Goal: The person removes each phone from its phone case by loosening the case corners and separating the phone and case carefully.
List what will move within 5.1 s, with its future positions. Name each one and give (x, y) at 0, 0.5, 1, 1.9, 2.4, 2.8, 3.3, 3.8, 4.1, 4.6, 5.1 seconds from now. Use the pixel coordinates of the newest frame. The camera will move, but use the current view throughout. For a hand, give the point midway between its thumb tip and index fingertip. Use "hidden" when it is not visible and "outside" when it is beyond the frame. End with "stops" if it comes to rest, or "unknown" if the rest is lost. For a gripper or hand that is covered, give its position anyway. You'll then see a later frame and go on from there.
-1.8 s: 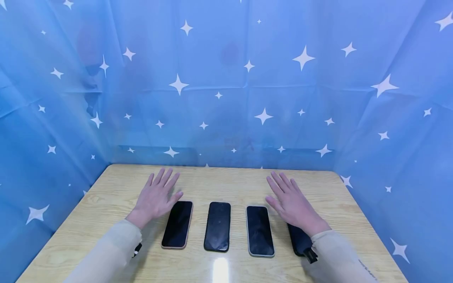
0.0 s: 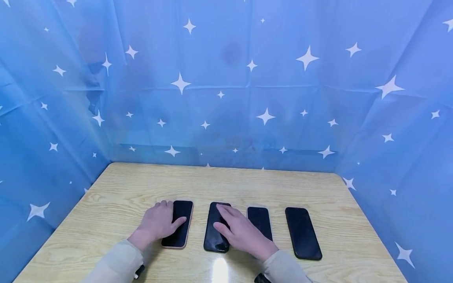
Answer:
smartphone with black screen: (178, 225) (178, 224) (179, 223) (192, 210) (212, 207) (219, 208) (223, 204) stops
pink phone case: (178, 226) (178, 225) (179, 223) (192, 211) (212, 208) (219, 209) (223, 204) stops
left hand: (182, 213) (182, 212) (182, 212) (192, 199) (210, 197) (216, 198) (221, 210) (227, 214) stops
right hand: (222, 214) (216, 215) (216, 211) (225, 199) (234, 189) (235, 190) (238, 185) (240, 180) (244, 181) (246, 182) (247, 184)

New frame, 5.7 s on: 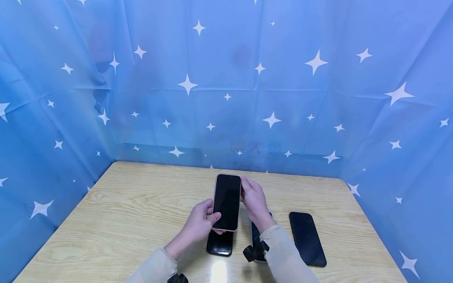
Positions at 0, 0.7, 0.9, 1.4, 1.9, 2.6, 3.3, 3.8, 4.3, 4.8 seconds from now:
smartphone with black screen: (226, 202) (218, 188) (216, 185) (219, 184) (219, 184) (216, 184) (216, 185) stops
pink phone case: (226, 203) (218, 189) (216, 185) (219, 185) (219, 185) (216, 186) (215, 186) (214, 188) stops
left hand: (227, 213) (220, 199) (218, 196) (221, 196) (221, 196) (218, 195) (217, 196) (216, 197) (217, 197) (218, 201)
right hand: (245, 181) (235, 197) (233, 199) (237, 200) (238, 199) (233, 199) (234, 202) (231, 203) (230, 207) (231, 211)

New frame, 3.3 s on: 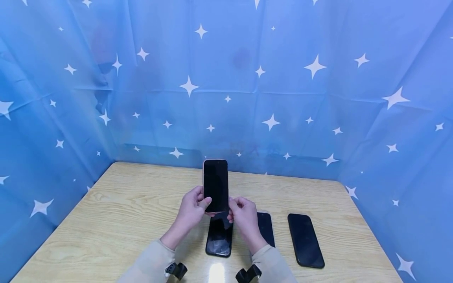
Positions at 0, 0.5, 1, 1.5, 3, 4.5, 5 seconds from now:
smartphone with black screen: (216, 186) (215, 187) (215, 186) (217, 188) (224, 188) (228, 183) (230, 183)
pink phone case: (215, 187) (214, 188) (213, 188) (213, 190) (203, 193) (187, 205) (185, 208)
left hand: (217, 197) (216, 197) (217, 198) (218, 201) (203, 205) (185, 218) (184, 221)
right hand: (234, 203) (231, 203) (229, 207) (230, 211) (239, 205) (242, 199) (242, 198)

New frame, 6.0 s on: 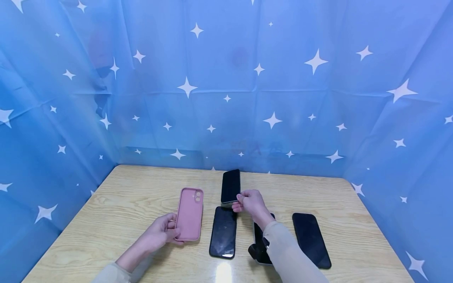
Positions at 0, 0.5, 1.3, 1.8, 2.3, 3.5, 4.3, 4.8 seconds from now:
pink phone case: (190, 215) (191, 215) (191, 216) (190, 217) (190, 219) (189, 226) stops
left hand: (188, 227) (189, 228) (189, 228) (189, 227) (188, 230) (184, 239) (181, 239) (198, 228)

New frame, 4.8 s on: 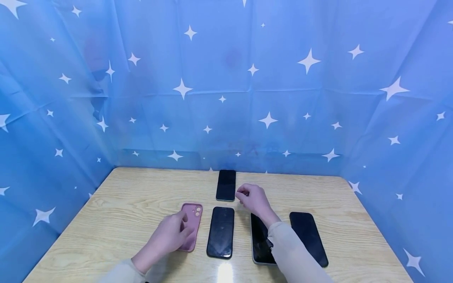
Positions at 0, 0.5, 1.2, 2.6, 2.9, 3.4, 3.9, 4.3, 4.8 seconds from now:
silver-edged smartphone with black screen: (221, 232) (221, 232) (222, 230) (222, 225) (223, 220) (227, 214) (230, 210) stops
black phone case: (221, 233) (221, 233) (222, 231) (222, 226) (223, 220) (227, 215) (230, 210) stops
left hand: (195, 228) (218, 231) (228, 236) (223, 229) (223, 224) (226, 220) (231, 216) stops
right hand: (241, 194) (242, 196) (244, 199) (248, 197) (248, 195) (245, 194) (249, 190) (253, 191) (255, 192)

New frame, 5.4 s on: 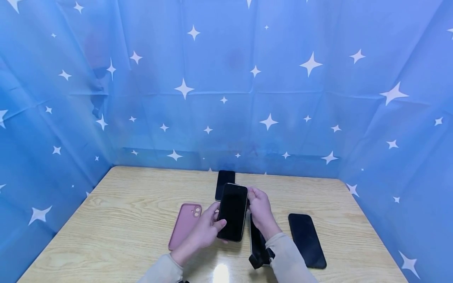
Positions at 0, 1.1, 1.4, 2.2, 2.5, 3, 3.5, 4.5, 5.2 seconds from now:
silver-edged smartphone with black screen: (232, 212) (220, 196) (218, 192) (223, 191) (222, 190) (221, 192) (220, 193) (218, 192) (224, 191)
black phone case: (232, 213) (220, 197) (218, 193) (223, 192) (222, 191) (220, 194) (219, 195) (210, 193) (212, 190)
left hand: (233, 216) (222, 201) (221, 199) (224, 196) (224, 196) (222, 198) (221, 199) (218, 198) (218, 196)
right hand: (252, 193) (237, 203) (235, 206) (241, 205) (239, 204) (239, 208) (238, 209) (230, 213) (236, 215)

